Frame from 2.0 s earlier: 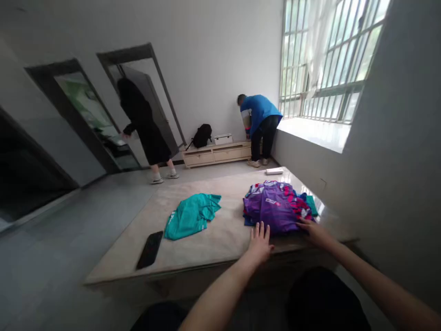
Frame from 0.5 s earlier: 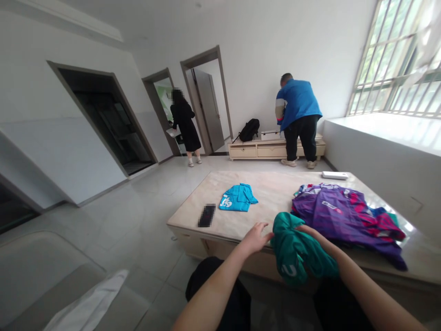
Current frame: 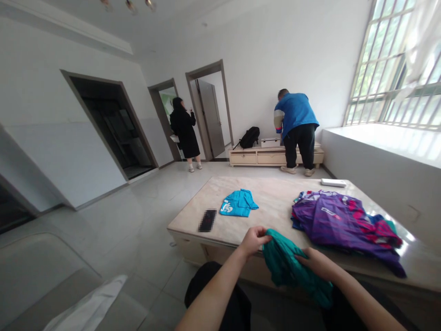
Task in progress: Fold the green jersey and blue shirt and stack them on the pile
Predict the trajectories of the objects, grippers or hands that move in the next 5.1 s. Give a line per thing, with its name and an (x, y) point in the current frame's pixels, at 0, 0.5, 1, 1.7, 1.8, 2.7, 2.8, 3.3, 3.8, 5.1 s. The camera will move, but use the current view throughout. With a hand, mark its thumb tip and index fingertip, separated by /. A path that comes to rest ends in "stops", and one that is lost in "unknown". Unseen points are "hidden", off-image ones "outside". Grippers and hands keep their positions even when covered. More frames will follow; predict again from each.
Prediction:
green jersey: (291, 265) (266, 285) (274, 281) (279, 281) (279, 281) (281, 286) (280, 286) (303, 283) (289, 260) (302, 291)
left hand: (274, 239)/(273, 238) (284, 262)/(291, 259) (284, 262)/(287, 255) (275, 245)/(275, 242) (275, 245)/(275, 242) (270, 248)/(270, 247) (269, 246)/(269, 245) (267, 247)/(268, 239) (258, 217)/(256, 216) (294, 287)/(293, 279)
right hand: (294, 255)/(300, 263) (286, 275)/(279, 249) (288, 266)/(286, 269) (295, 264)/(296, 274) (295, 266)/(295, 275) (293, 273)/(298, 284) (295, 268)/(297, 279) (324, 254)/(320, 251) (330, 209)/(326, 205) (295, 242)/(303, 248)

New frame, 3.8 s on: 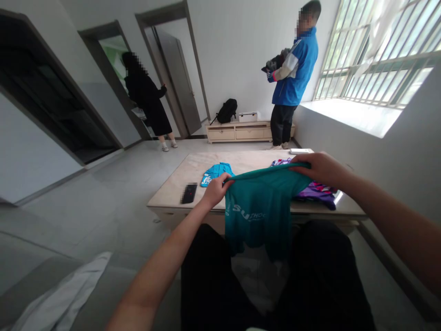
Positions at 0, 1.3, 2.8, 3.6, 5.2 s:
green jersey: (260, 210) (268, 227) hidden (256, 241) (258, 126)
left hand: (235, 182)/(233, 182) (263, 228)/(263, 224) (259, 225)/(241, 251) (265, 189)/(252, 187) (241, 139)/(246, 134)
right hand: (292, 167)/(290, 165) (264, 195)/(270, 199) (324, 261)/(305, 248) (258, 200)/(255, 189) (272, 130)/(269, 129)

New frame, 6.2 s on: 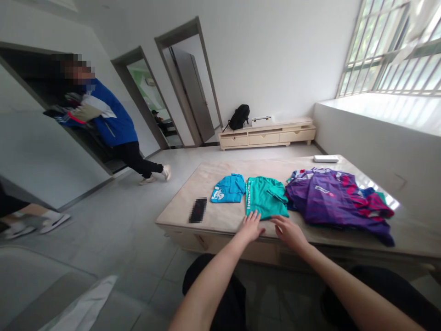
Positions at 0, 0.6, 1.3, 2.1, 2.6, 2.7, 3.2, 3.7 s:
green jersey: (266, 197) (271, 225) (309, 181) (328, 193) stops
blue shirt: (228, 189) (228, 189) (228, 189) (228, 189) (228, 189) (228, 189) (234, 187) (269, 232)
left hand: (266, 224)/(265, 213) (276, 260)/(280, 259) (243, 258)/(244, 261) (252, 234)/(255, 238) (235, 206)/(234, 202) (234, 204)/(234, 201) (238, 208)/(235, 203) (256, 216)/(258, 216)
right hand: (273, 224)/(268, 221) (284, 233)/(272, 237) (320, 149)/(309, 148) (341, 213)/(343, 211) (308, 217)/(306, 216) (294, 219)/(292, 219) (269, 231)/(266, 228) (272, 224)/(268, 227)

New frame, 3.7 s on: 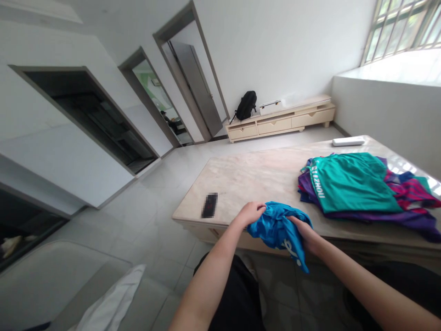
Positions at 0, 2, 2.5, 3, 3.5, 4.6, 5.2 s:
blue shirt: (279, 228) (329, 294) (331, 276) (267, 314) (286, 319) hidden outside
left hand: (267, 210)/(269, 209) (288, 229)/(287, 219) (262, 235)/(260, 241) (275, 257)/(276, 259) (244, 254)/(240, 256) unknown
right hand: (284, 217)/(280, 220) (365, 184)/(359, 183) (376, 207)/(353, 198) (304, 274)/(287, 241) (310, 274)/(316, 275) unknown

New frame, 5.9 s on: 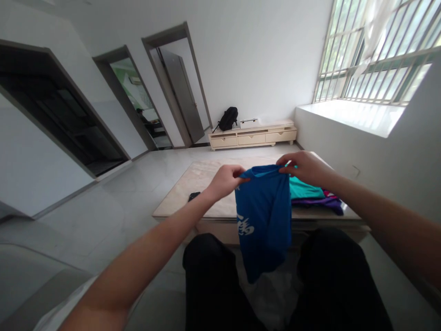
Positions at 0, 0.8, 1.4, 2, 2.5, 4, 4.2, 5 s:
blue shirt: (264, 219) (256, 157) (251, 191) (252, 198) (239, 180) (292, 169) stops
black smartphone: (194, 196) (194, 196) (194, 196) (194, 196) (194, 196) (195, 199) (197, 196) (269, 183)
left hand: (253, 178)/(248, 178) (241, 170)/(243, 169) (235, 175)/(235, 171) (242, 217)/(248, 214) (250, 180)/(243, 161) (200, 203)/(189, 203) (204, 199)/(198, 200) (262, 193)/(274, 190)

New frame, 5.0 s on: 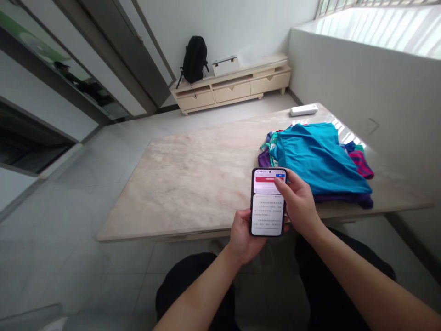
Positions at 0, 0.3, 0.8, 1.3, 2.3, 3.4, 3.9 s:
black smartphone: (268, 202) (266, 202) (256, 202) stops
left hand: (253, 207)/(273, 195) (251, 206)/(269, 194) (244, 205)/(260, 194) stops
right hand: (275, 179)/(271, 171) (266, 193)/(271, 162) (256, 207)/(265, 166) (261, 193)/(259, 172) stops

